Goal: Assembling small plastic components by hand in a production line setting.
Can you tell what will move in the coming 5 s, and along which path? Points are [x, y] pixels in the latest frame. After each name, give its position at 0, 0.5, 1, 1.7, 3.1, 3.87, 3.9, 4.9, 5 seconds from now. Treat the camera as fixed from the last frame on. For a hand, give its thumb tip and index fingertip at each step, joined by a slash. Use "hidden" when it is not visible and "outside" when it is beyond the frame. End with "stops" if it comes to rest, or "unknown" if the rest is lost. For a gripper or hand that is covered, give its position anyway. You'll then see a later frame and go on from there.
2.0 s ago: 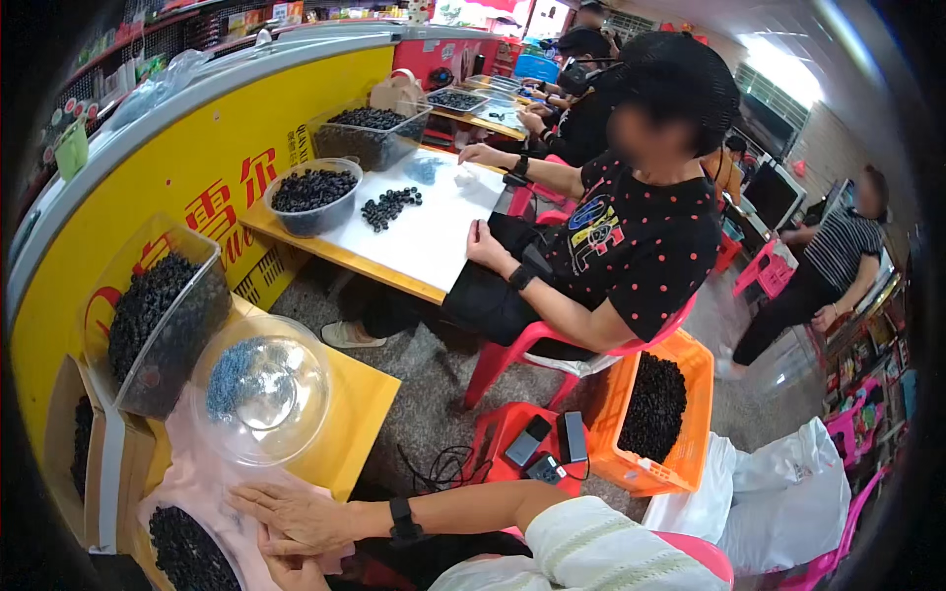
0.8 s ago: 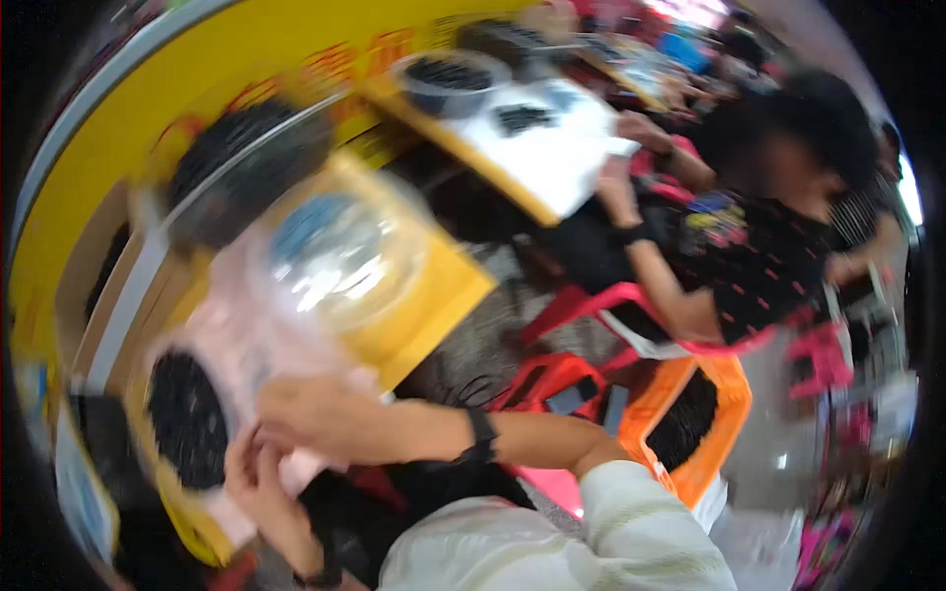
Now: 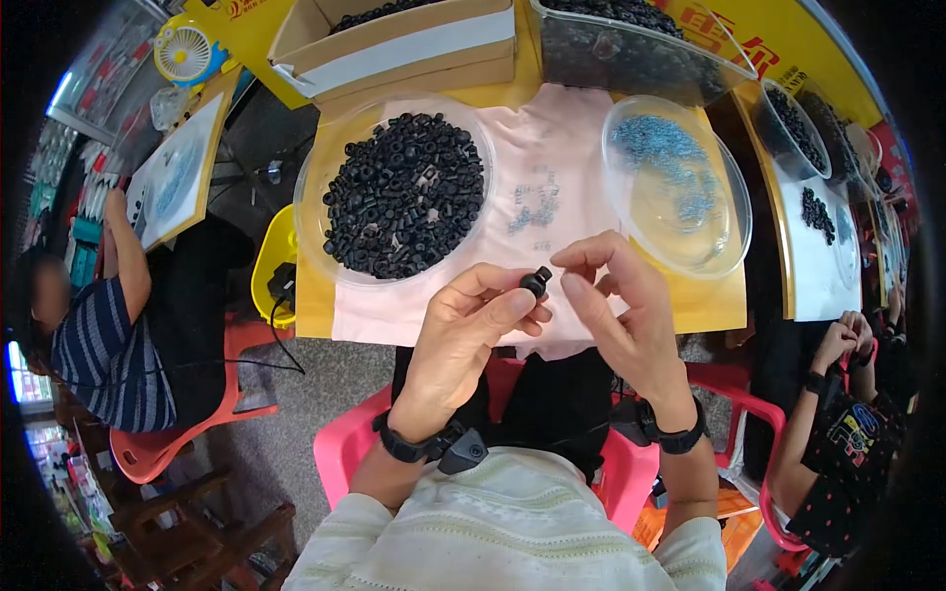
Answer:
black plastic cord lock: [535, 282] [550, 296] [561, 309] [554, 301] hidden hidden hidden hidden hidden
left hand: [515, 297]/[526, 280] [533, 299]/[546, 289] [545, 307]/[558, 300] [549, 310]/[555, 280] [602, 321]/[604, 295] [597, 340]/[600, 311] [599, 341]/[602, 312] [614, 355]/[627, 323] [616, 350]/[626, 322]
right hand: [564, 289]/[564, 261] [547, 317]/[543, 253] [553, 323]/[559, 284] [592, 299]/[605, 260] [515, 311]/[511, 251] [511, 308]/[490, 256] [512, 308]/[490, 256] [535, 315]/[501, 264] [532, 330]/[498, 278]

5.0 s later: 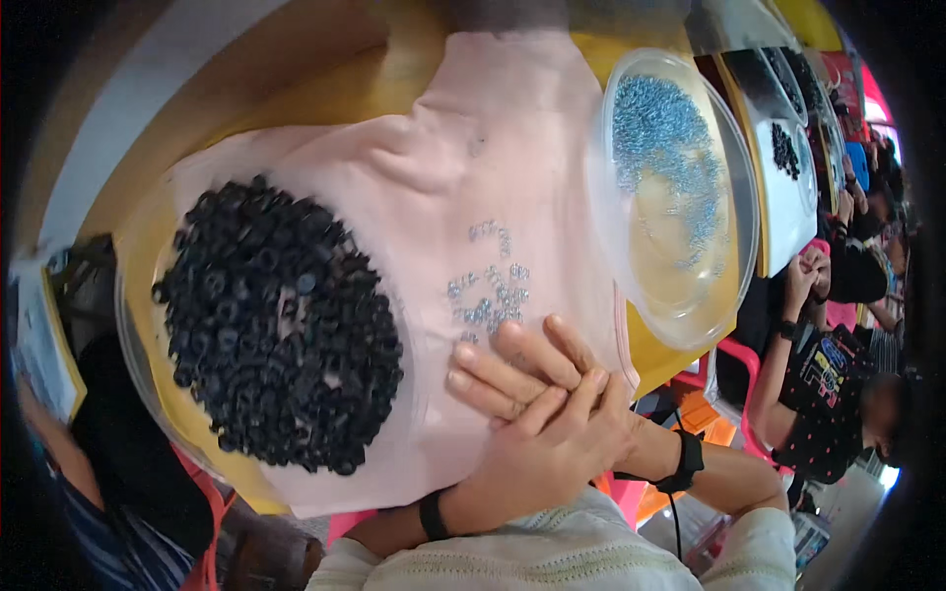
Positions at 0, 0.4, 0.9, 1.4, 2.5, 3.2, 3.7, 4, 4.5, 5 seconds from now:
black plastic cord lock: hidden hidden [593, 433] [537, 443] hidden hidden hidden hidden hidden hidden
small black plastic piece: hidden hidden hidden hidden hidden hidden [303, 300] [323, 352] [363, 437] hidden
left hand: [615, 430]/[622, 392] [615, 417]/[618, 369] [594, 446]/[602, 420] [515, 470]/[522, 425] [343, 415]/[325, 384] [326, 336]/[318, 279] [307, 318]/[292, 278] [321, 415]/[317, 386] [382, 446]/[352, 424] [248, 360]/[209, 300]
right hand: [506, 416]/[450, 385] [519, 401]/[501, 340] [642, 416]/[583, 301] [605, 450]/[595, 425] unknown

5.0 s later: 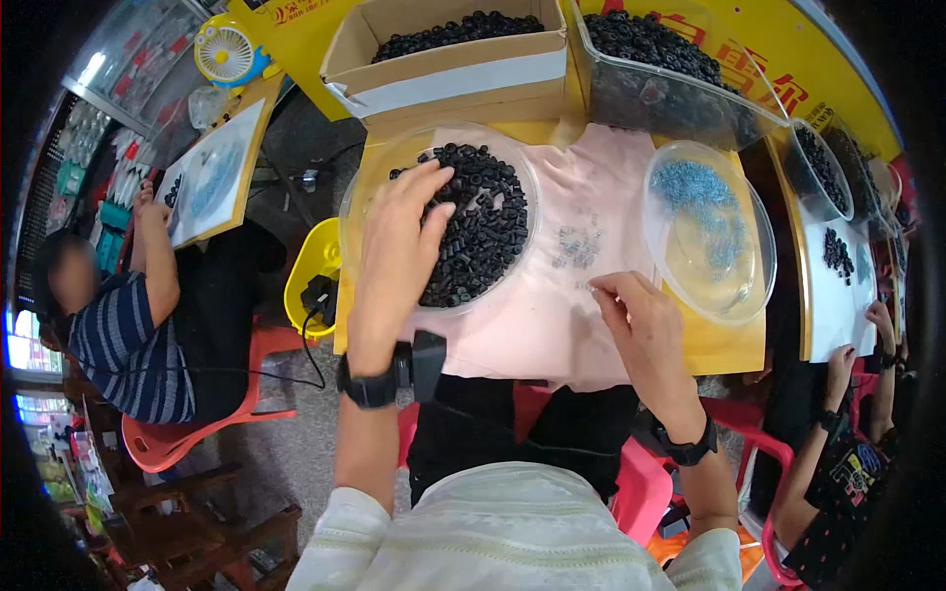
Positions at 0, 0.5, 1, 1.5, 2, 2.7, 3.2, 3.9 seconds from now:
round black plastic housing: hidden [458, 215] [505, 269] [582, 338] [593, 347] [526, 353] [515, 335] [522, 338]
small metal spring: hidden hidden hidden [608, 342] [572, 347] [529, 352] [518, 333] [524, 338]
left hand: [448, 210]/[449, 174] [467, 226]/[475, 205] [504, 285]/[506, 255] [571, 352]/[573, 319] [585, 364]/[589, 329] [511, 356]/[526, 340] [504, 339]/[510, 323] [508, 345]/[519, 330]
right hand: [601, 298]/[603, 290] [610, 314]/[616, 309] [615, 322]/[618, 313] [624, 351]/[626, 335] [612, 354]/[618, 335] [525, 269]/[523, 255] [489, 250]/[489, 248] [593, 306]/[593, 290]

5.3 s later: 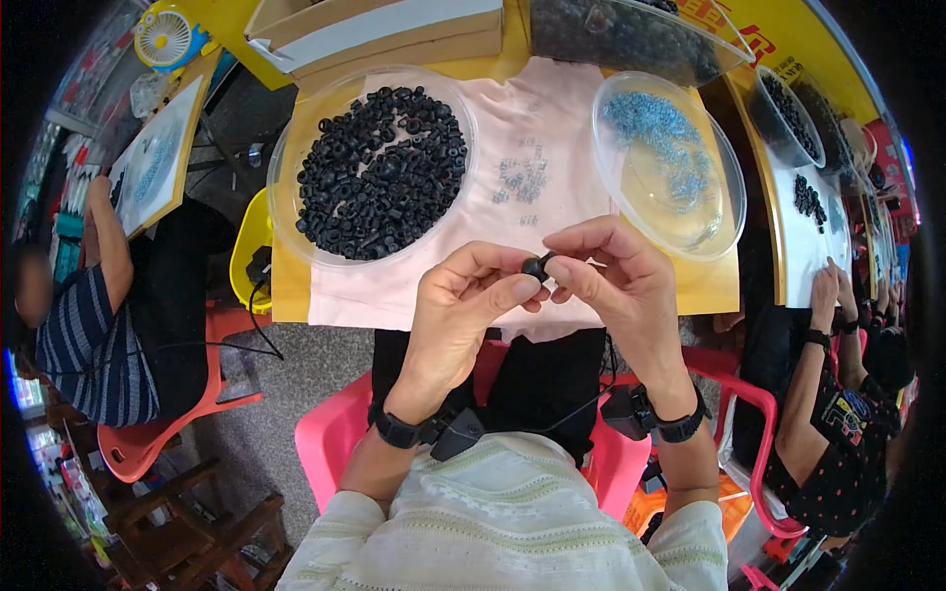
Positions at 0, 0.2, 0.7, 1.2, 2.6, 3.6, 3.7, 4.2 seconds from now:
round black plastic housing: [534, 269] [535, 268] [534, 265] [545, 272] [564, 281] [562, 280] [558, 276] [559, 269]
black plastic plunger insert: [548, 260] [549, 258] [543, 251] [552, 257] [570, 268] hidden hidden hidden
left hand: [524, 281]/[526, 258] [515, 279]/[526, 256] [518, 275]/[525, 258] [523, 274]/[537, 267] [546, 276]/[558, 265] [546, 282]/[549, 277] [545, 282]/[547, 277] [544, 273]/[560, 285]
right hand: [557, 263]/[550, 251] [558, 260]/[553, 252] [548, 261]/[553, 247] [555, 288]/[561, 249] [568, 295]/[577, 259] [552, 302]/[548, 242] [551, 300]/[547, 243] [555, 285]/[562, 259]

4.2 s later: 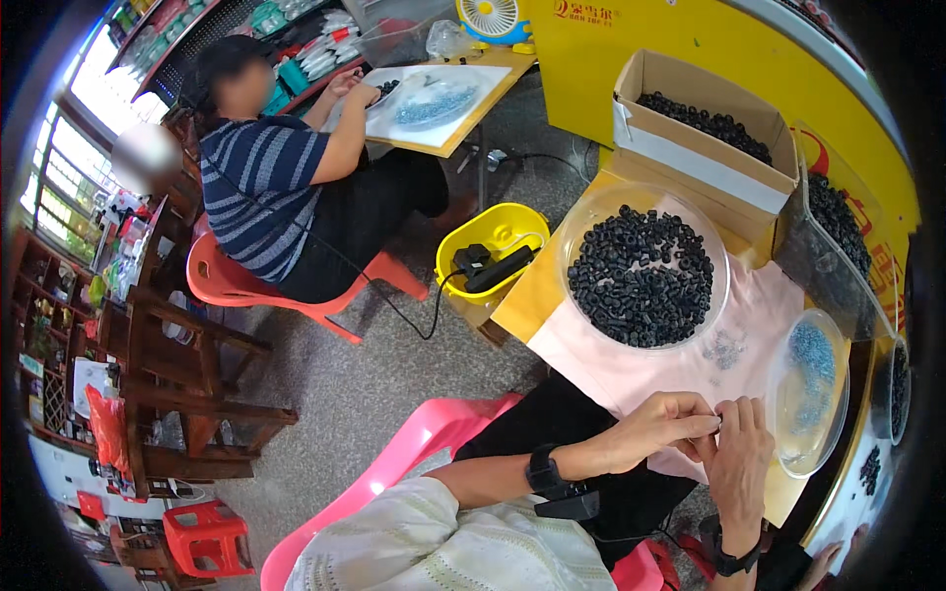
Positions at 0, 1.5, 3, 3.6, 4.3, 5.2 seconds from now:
round black plastic housing: hidden hidden [695, 417] [689, 426] [659, 406] [655, 422]
small metal spring: hidden hidden [714, 429] [688, 418] [661, 407] [657, 423]
left hand: [714, 420]/[713, 433] [652, 292]/[666, 275] [684, 412]/[706, 396] [680, 426]/[694, 410] [648, 397]/[664, 396] [649, 417]/[663, 414]
right hand: [705, 432]/[721, 417] [821, 305]/[824, 301] [719, 451]/[727, 433] [703, 439]/[713, 431] [678, 347]/[683, 346] [676, 336]/[678, 322]

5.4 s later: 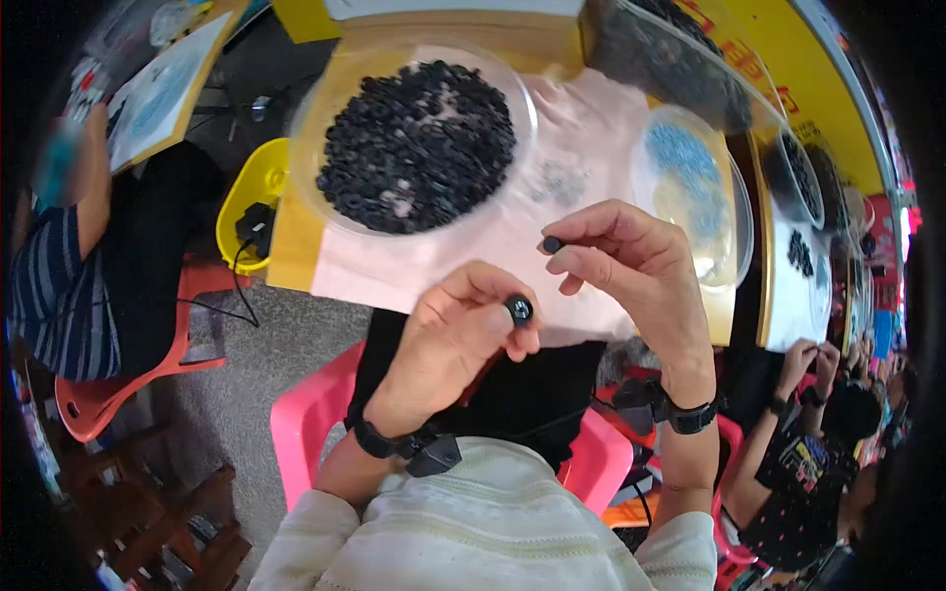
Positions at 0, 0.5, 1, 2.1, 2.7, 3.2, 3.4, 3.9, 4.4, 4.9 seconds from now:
round black plastic housing: [517, 310] [525, 311] [532, 312] [563, 320] [564, 316] [578, 316] [582, 319] [587, 317] [589, 333] [589, 320]
black plastic plunger insert: [551, 244] [608, 307] [590, 268] [591, 312] [581, 306] [588, 301] [591, 304] [591, 305] hidden hidden
right hand: [564, 255]/[553, 234] [619, 316]/[615, 290] [597, 283]/[599, 264] [607, 321]/[599, 300] [593, 314]/[587, 298] [580, 333]/[602, 293] [582, 334]/[606, 298] [583, 333]/[605, 304] [580, 352]/[605, 320] [575, 336]/[599, 298]

